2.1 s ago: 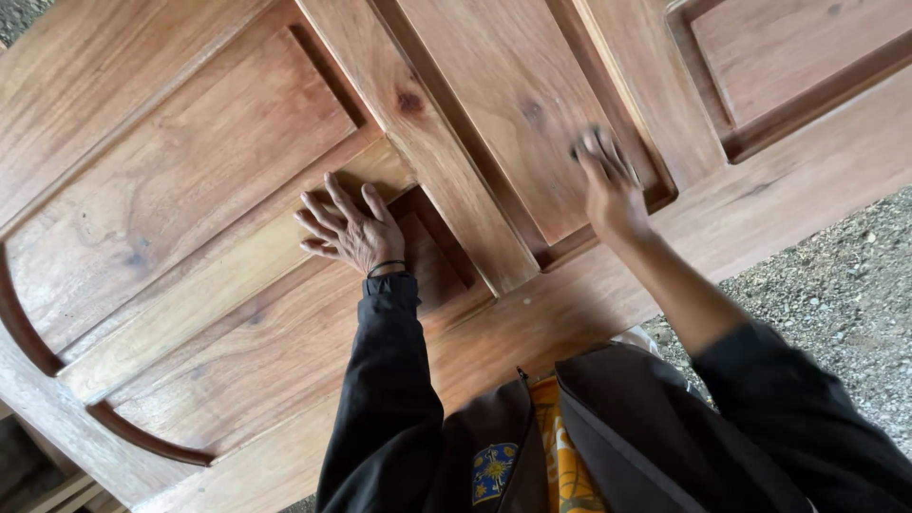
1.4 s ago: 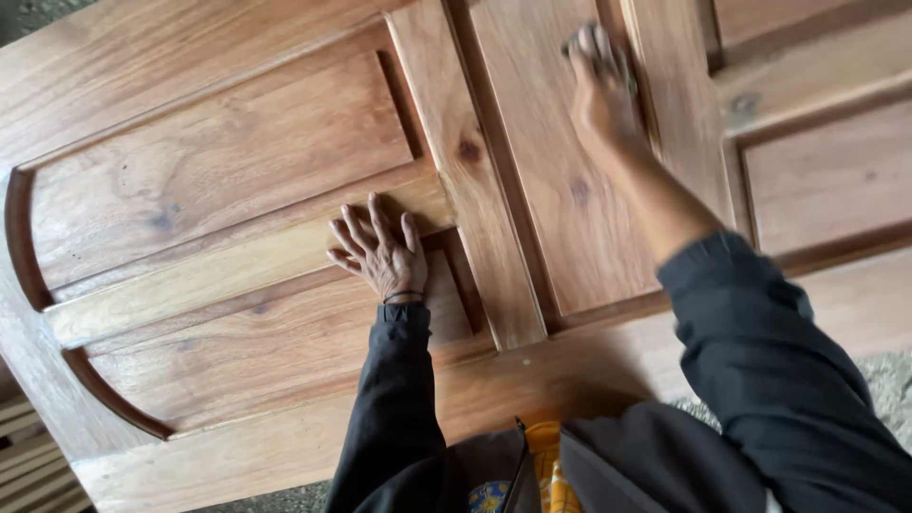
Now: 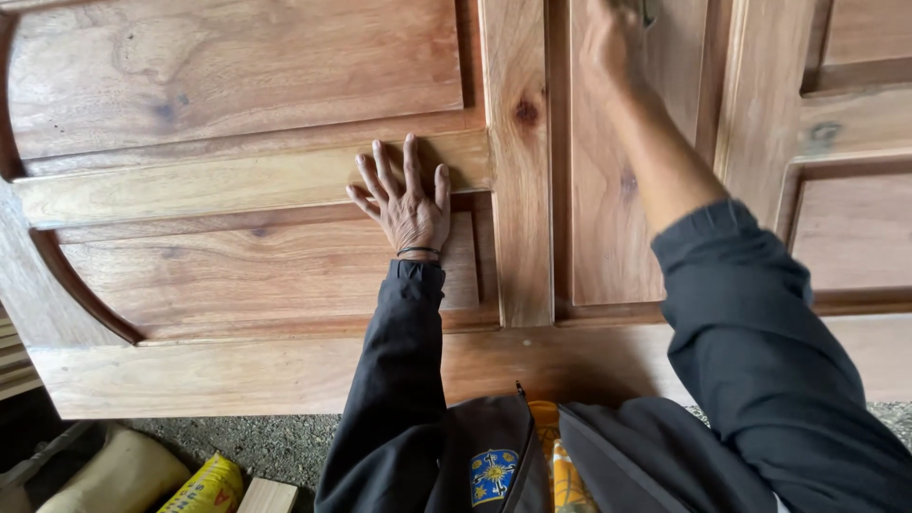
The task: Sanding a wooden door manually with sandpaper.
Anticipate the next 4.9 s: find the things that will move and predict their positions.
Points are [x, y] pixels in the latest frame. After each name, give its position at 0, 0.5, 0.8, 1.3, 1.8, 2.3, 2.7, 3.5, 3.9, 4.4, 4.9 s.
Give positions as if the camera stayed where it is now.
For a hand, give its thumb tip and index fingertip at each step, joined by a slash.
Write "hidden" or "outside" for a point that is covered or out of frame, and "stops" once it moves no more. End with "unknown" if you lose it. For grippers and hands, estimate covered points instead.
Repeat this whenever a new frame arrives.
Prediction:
small folded dark sandpaper: [636, 11] [526, 63] [532, 96] [522, 0] [508, 8] outside [468, 18] [518, 135] outside [502, 139] [474, 72]
left hand: [443, 173]/[411, 141] [442, 173]/[408, 141] [444, 174]/[409, 141] [441, 175]/[407, 142] [433, 171]/[398, 137] [308, 147]/[269, 125] stops
right hand: [607, 16]/[598, 17] [530, 89]/[514, 62] [527, 111]/[518, 79] [515, 12]/outside [502, 17]/[496, 15] outside [460, 27]/[451, 1] [502, 135]/[488, 106] outside [476, 149]/[472, 131] [460, 84]/[448, 65]

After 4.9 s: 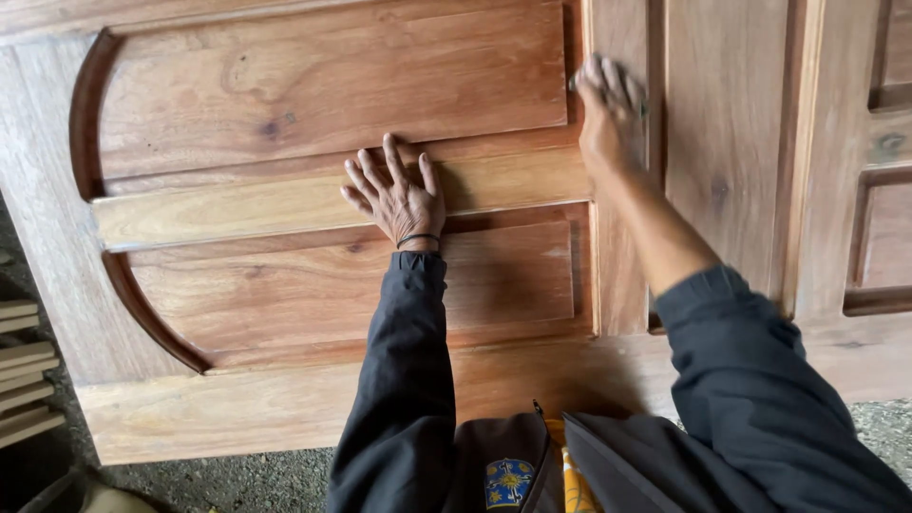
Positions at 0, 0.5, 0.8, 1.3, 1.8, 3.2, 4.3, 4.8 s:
small folded dark sandpaper: [607, 84] [620, 16] [635, 235] [633, 272] [638, 257] [666, 295] outside [659, 79]
left hand: [423, 157]/[386, 137] [423, 156]/[385, 135] [424, 153]/[388, 135] [423, 150]/[386, 132] [487, 244]/[459, 210] [497, 253]/[467, 224] [496, 240]/[466, 215] [497, 241]/[467, 215]
right hand: [592, 96]/[579, 79] [595, 27]/[588, 30] [603, 240]/[602, 208] [605, 279]/[595, 261] [609, 266]/[603, 243] [628, 290]/[629, 273] outside/[616, 17] unknown

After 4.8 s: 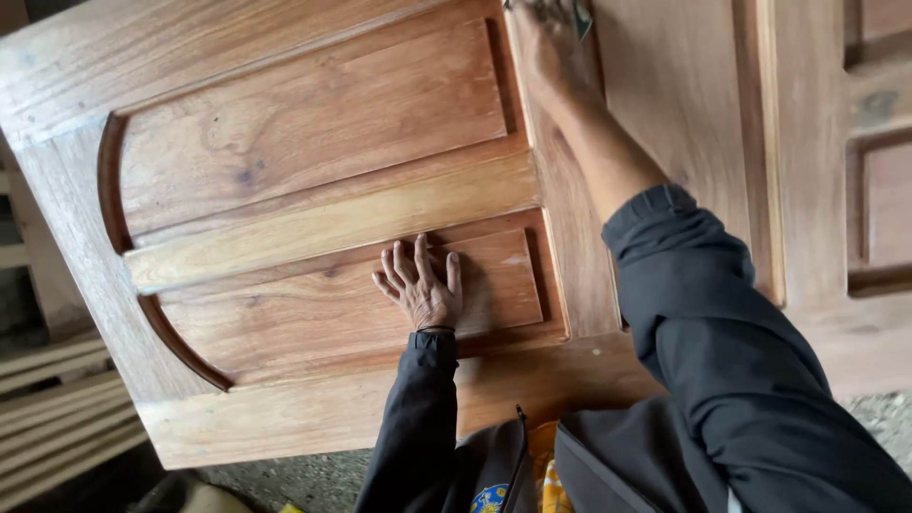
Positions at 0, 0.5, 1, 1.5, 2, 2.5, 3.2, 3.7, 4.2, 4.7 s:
small folded dark sandpaper: [573, 86] [594, 165] [598, 173] [585, 153] [601, 157] [595, 141] [583, 79] [582, 66] [607, 193] [615, 246]

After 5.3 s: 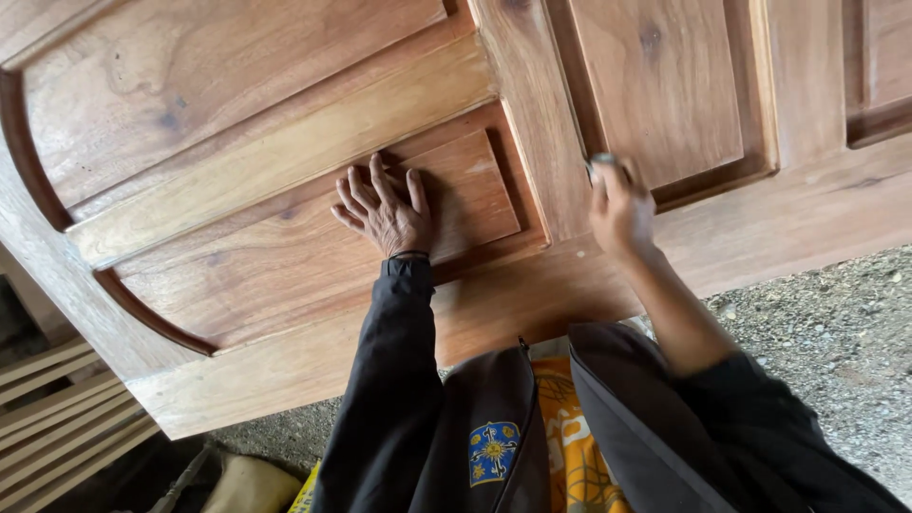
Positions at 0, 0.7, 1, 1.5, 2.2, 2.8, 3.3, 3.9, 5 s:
small folded dark sandpaper: [600, 164] [604, 176] [606, 182] [609, 190] [605, 199] [587, 152] [592, 186] [598, 224] [609, 217]
right hand: [598, 165]/[593, 159] outside [560, 15]/[552, 6] [598, 202]/[593, 199] [612, 202]/[602, 200] [593, 168]/[582, 162] unknown

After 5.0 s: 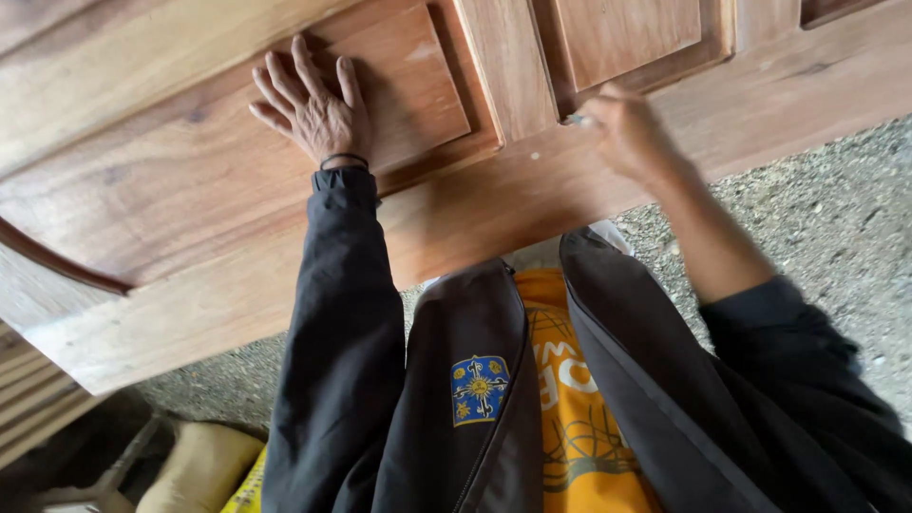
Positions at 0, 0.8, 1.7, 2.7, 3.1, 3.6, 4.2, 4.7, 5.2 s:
small folded dark sandpaper: [576, 120] [399, 248] [377, 256] [390, 261] [378, 267] [375, 270] [401, 271] [404, 282] [381, 280]
left hand: [347, 67]/[295, 43] [310, 274]/[265, 281] [288, 284]/[251, 288] [280, 295]/[244, 300] [276, 301]/[240, 305] [276, 303]/[241, 309] [280, 307]/[245, 310] stops
right hand: [595, 120]/[593, 134] [414, 244]/[405, 252] [389, 254]/[385, 261] [410, 257]/[395, 264] [403, 263]/[382, 271] [400, 269]/[374, 275] [416, 272]/[395, 275] [412, 282]/[394, 284] [394, 280]/[382, 284]

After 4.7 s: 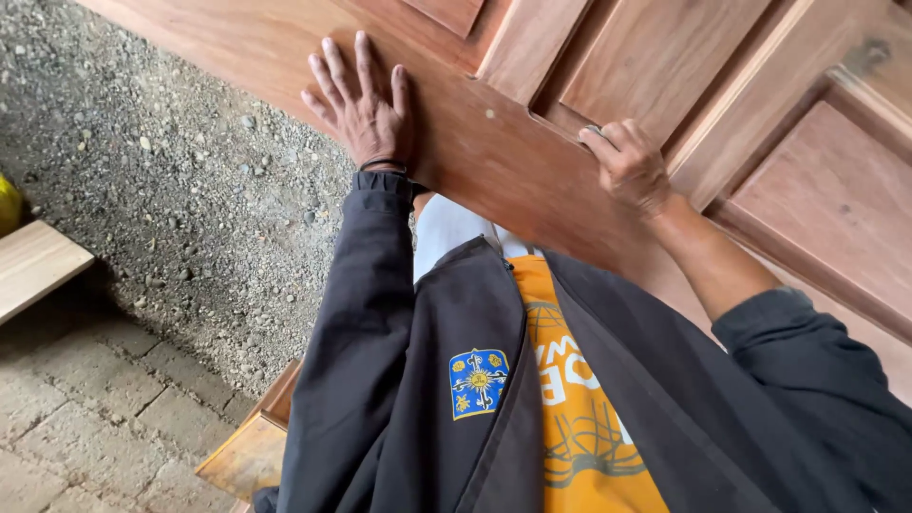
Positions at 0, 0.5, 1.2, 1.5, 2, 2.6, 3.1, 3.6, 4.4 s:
small folded dark sandpaper: [591, 133] [566, 113] [561, 98] [563, 107] [608, 106] outside outside outside outside
left hand: [400, 71]/[359, 36] [401, 74]/[361, 41] [402, 74]/[362, 39] [407, 70]/[369, 34] [443, 68]/[403, 32] outside outside outside outside
right hand: [599, 139]/[579, 128] [581, 124]/[563, 118] [579, 116]/[553, 106] [594, 117]/[565, 112] [620, 126]/[603, 118] outside outside outside outside

